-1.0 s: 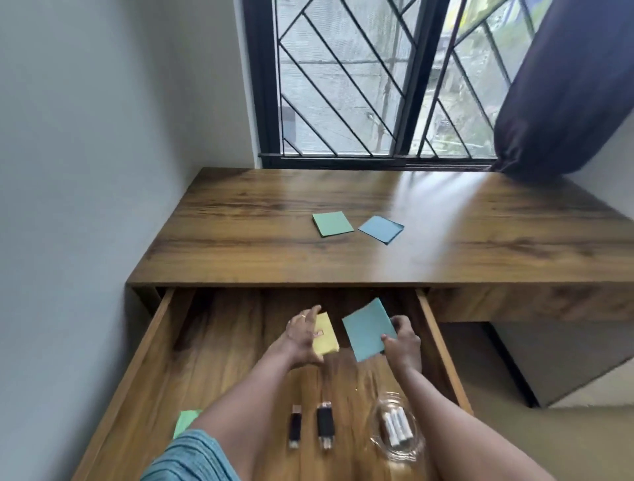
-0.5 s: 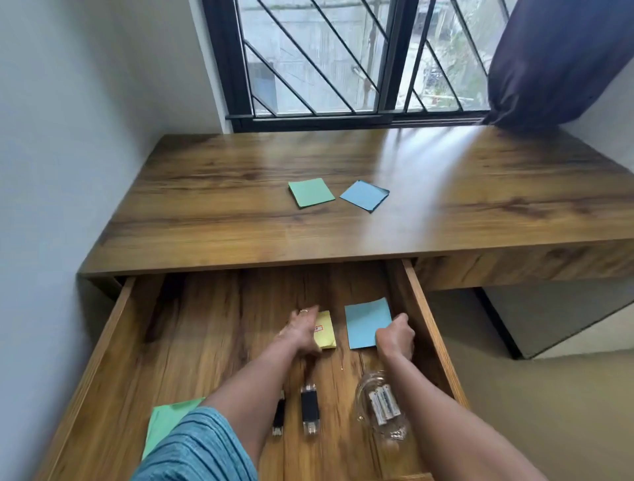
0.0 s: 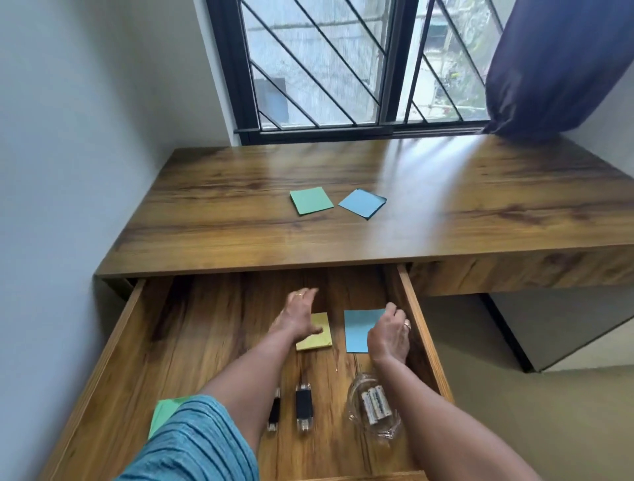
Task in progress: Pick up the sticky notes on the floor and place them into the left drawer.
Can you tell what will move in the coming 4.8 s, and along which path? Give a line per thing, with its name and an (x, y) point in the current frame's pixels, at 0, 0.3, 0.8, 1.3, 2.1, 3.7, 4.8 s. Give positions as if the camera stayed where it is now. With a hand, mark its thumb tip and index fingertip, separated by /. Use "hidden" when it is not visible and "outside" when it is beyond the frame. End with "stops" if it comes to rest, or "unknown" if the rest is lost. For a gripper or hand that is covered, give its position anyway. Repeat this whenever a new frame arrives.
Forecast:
green sticky note pad: (311, 200) (311, 200) (314, 202) (301, 209) (197, 335) (152, 391) hidden
small blue sticky note pad: (363, 203) (363, 203) (359, 203) (357, 221) (261, 331) (231, 384) hidden
wooden desk drawer: (263, 387) (263, 387) (263, 387) (263, 387) (263, 387) hidden (292, 313)
left hand: (322, 327)/(314, 286) (316, 257)/(305, 231) (315, 208)/(293, 184) (294, 207)/(279, 198) (185, 340)/(179, 334) unknown
right hand: (381, 324)/(387, 309) (384, 259)/(386, 247) (356, 207)/(373, 192) (359, 221)/(379, 211) (285, 331)/(287, 321) unknown

